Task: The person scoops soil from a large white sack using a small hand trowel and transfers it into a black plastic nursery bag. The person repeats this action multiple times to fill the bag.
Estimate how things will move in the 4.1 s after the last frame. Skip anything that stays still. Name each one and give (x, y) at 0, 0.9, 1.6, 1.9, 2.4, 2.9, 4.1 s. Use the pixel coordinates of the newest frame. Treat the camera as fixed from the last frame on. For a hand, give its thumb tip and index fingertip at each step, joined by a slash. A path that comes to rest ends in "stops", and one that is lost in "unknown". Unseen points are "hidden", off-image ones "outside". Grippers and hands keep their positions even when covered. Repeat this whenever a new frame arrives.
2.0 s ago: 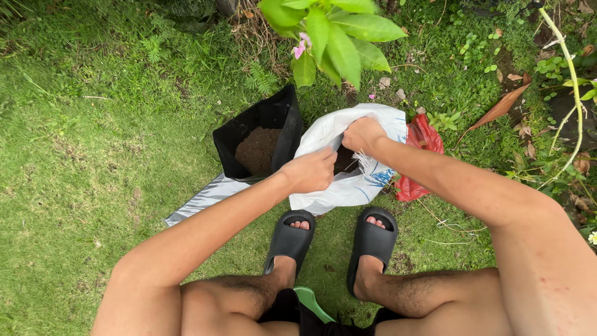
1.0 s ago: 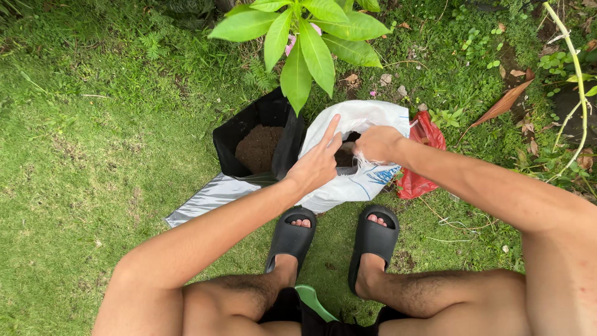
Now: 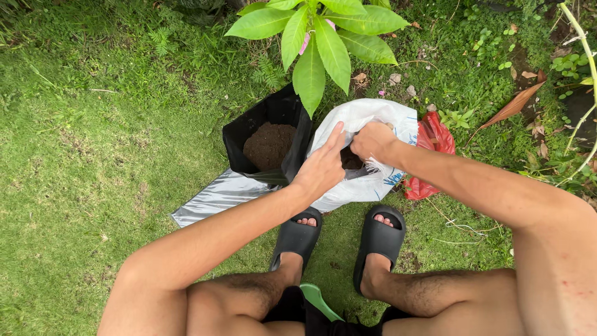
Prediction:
small metal hand trowel: hidden hidden (357, 164) (358, 154) (370, 147) (382, 144) (304, 127)
left hand: (323, 168)/(318, 164) (330, 164)/(325, 157) (335, 178)/(325, 158) (335, 186)/(327, 161) (346, 180)/(358, 134) (357, 188)/(372, 121) (281, 170)/(251, 109)
right hand: (367, 155)/(368, 153) (369, 170)/(374, 161) (373, 163)/(375, 155) (372, 150)/(376, 142) (392, 141)/(393, 132) (414, 138)/(418, 126) (336, 118)/(343, 104)

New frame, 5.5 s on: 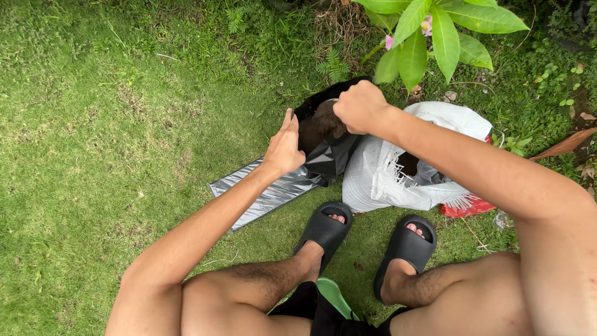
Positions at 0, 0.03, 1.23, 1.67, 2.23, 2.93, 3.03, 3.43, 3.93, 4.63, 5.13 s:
small metal hand trowel: (326, 118) (326, 118) (350, 117) (339, 102) (342, 115) (333, 128) (332, 127) (329, 110) (337, 126) (332, 127) (345, 134)
left hand: (298, 155)/(292, 113) (299, 155)/(292, 112) (316, 144)/(317, 139) (308, 146)/(309, 145) (306, 152)/(313, 148) (321, 165)/(305, 161) (320, 165)/(306, 164) (322, 167)/(319, 163) (324, 156)/(328, 156) (290, 155)/(287, 124) (285, 139)/(289, 106)
right hand: (353, 119)/(355, 116) (352, 120)/(355, 117) (387, 124)/(388, 128) (372, 113)/(373, 111) (373, 122)/(371, 125) (362, 132)/(364, 136) (359, 133)/(361, 137) (355, 126)/(359, 123) (363, 131)/(367, 132) (356, 140)/(358, 142) (365, 146)/(365, 148)

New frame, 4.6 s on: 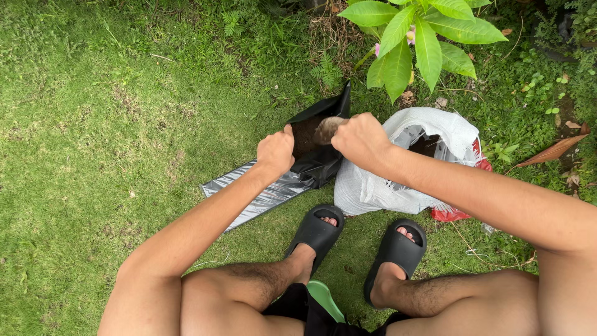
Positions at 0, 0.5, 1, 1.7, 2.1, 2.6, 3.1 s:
small metal hand trowel: (328, 129) (341, 136) (333, 124) (373, 113) (457, 137) (486, 157) (419, 154)
white woven soil sack: (404, 162) (404, 162) (404, 162) (404, 162) (420, 164) (401, 156) (388, 156)
black plastic nursery bag: (316, 140) (317, 140) (321, 140) (322, 122) stops
left hand: (285, 156)/(284, 125) (281, 140)/(285, 107) (296, 132)/(310, 112) (353, 155)/(345, 152) (390, 202)/(385, 194) (388, 169)/(399, 167) (364, 151)/(378, 132)
right hand: (351, 142)/(353, 144) (360, 148)/(360, 151) (357, 138)/(354, 133) (415, 127)/(415, 118) (520, 151)/(536, 148) (544, 171)/(549, 170) (450, 170)/(450, 166)

